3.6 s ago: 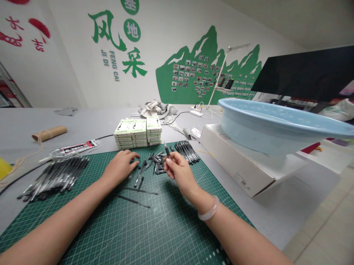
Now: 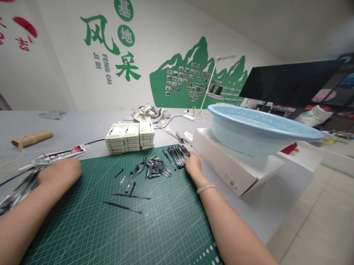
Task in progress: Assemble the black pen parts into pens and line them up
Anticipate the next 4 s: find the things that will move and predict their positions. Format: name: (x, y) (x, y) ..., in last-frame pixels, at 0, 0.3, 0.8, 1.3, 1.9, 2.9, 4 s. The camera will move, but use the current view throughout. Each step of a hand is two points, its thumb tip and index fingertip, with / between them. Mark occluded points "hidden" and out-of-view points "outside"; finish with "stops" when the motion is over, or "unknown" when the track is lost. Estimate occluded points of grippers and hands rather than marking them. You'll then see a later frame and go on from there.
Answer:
black gel pen: hidden (85, 164) (130, 162) (158, 160) (160, 160) (161, 159) (148, 164)
clear pen cap with black clip: hidden hidden hidden hidden (131, 167) hidden (137, 156)
left hand: (84, 167)/(75, 172) (88, 166)/(78, 171) (132, 160)/(130, 160) (126, 169)/(123, 170) (134, 166)/(131, 169) (118, 161)/(133, 172) (138, 156)/(136, 152)
right hand: (187, 157)/(187, 153) (187, 157)/(185, 153) (164, 160)/(161, 155) (156, 164)/(153, 161) (158, 164)/(155, 162) (158, 163)/(157, 162) (153, 170)/(147, 172)

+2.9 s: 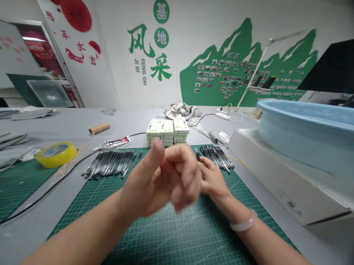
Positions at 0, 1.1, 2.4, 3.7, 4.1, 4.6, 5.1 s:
black gel pen: (199, 158) (185, 160) (224, 151) hidden hidden hidden hidden
black gel pen: hidden hidden hidden (146, 162) (187, 165) (204, 155) (193, 159)
left hand: (166, 153)/(175, 166) (177, 151)/(174, 147) (170, 144)/(168, 140) (156, 153)/(148, 156) (190, 161)/(186, 166) (188, 169)/(189, 164) (179, 155)/(180, 149)
right hand: (197, 161)/(194, 160) (190, 167)/(185, 168) (220, 155)/(220, 158) (222, 156)/(221, 156) (187, 171)/(186, 162) (201, 160)/(200, 154) (194, 165)/(190, 162)

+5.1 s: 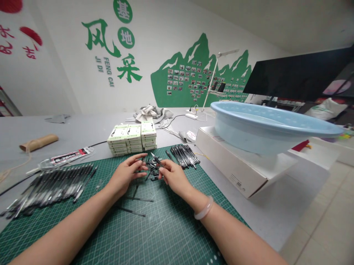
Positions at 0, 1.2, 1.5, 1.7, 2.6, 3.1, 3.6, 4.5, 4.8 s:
black gel pen: (159, 163) (155, 167) (152, 168) (151, 165) (184, 152) hidden hidden hidden hidden
black gel pen: hidden hidden hidden hidden hidden hidden (120, 174) (133, 178) (136, 179)
left hand: (145, 161)/(146, 155) (147, 161)/(146, 158) (147, 161)/(146, 157) (141, 156)/(139, 153) (126, 152)/(125, 151) (99, 166)/(86, 167) (125, 163)/(119, 165) (149, 168)/(149, 169) (149, 169)/(149, 170)
right hand: (160, 169)/(157, 167) (156, 171)/(154, 178) (153, 172)/(150, 177) (156, 174)/(157, 171) (187, 157)/(186, 157) (186, 158)/(186, 158) (164, 165)/(163, 162) (164, 171)/(168, 166) (166, 170)/(168, 167)

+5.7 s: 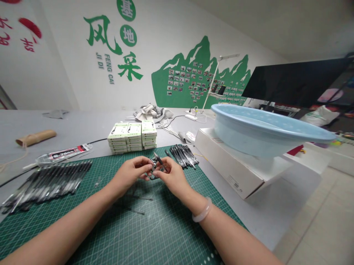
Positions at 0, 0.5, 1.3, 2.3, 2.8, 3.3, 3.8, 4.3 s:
black gel pen: (161, 163) (151, 163) (152, 166) (186, 151) hidden hidden hidden hidden
black gel pen: hidden hidden hidden hidden hidden (89, 174) (153, 165) (167, 155)
clear pen cap with black clip: (152, 166) (143, 158) (146, 161) hidden hidden hidden hidden hidden
left hand: (152, 165)/(152, 165) (141, 155)/(141, 154) (146, 159)/(144, 158) (127, 151)/(125, 149) (88, 165)/(85, 165) (102, 163)/(97, 166) (150, 162)/(149, 165) (157, 179)/(160, 176)
right hand: (154, 174)/(156, 165) (156, 171)/(150, 165) (155, 172)/(152, 171) (189, 157)/(187, 157) (187, 157)/(187, 157) (178, 156)/(175, 154) (154, 172)/(152, 169) (167, 161)/(167, 162)

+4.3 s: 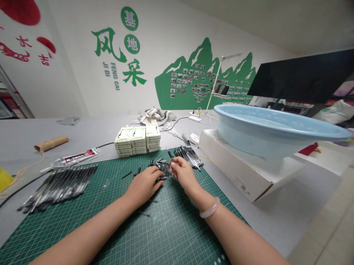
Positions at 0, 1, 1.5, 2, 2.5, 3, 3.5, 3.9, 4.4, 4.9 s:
black gel pen: (171, 157) (163, 163) (159, 167) (158, 169) (151, 166) (160, 160) (188, 153) hidden hidden hidden
clear pen cap with black clip: hidden (146, 164) (150, 162) (151, 163) (140, 160) (151, 152) hidden hidden hidden hidden
left hand: (162, 181)/(164, 178) (147, 162)/(148, 161) (147, 162)/(148, 159) (149, 162)/(151, 163) (140, 156)/(142, 157) (137, 153)/(140, 153) (136, 155)/(137, 154) (119, 149)/(120, 149) (98, 166)/(85, 166) (99, 164)/(87, 166)
right hand: (171, 163)/(171, 164) (166, 166)/(163, 168) (163, 171)/(159, 170) (161, 171)/(160, 176) (163, 172)/(163, 172) (171, 168)/(171, 169) (189, 161)/(188, 160) (186, 162)/(187, 160) (185, 162)/(187, 160) (182, 159)/(181, 158)

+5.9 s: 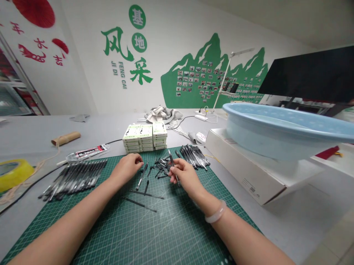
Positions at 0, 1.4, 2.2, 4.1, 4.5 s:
black gel pen: (173, 165) (165, 163) (165, 168) (194, 153) hidden
clear pen cap with black clip: hidden (157, 157) (159, 164) hidden hidden
left hand: (144, 163)/(143, 164) (155, 160)/(158, 157) (158, 164)/(159, 163) unknown
right hand: (170, 168)/(170, 163) (170, 168)/(165, 166) (168, 170)/(166, 172) (195, 160)/(197, 161) (190, 157)/(191, 158)

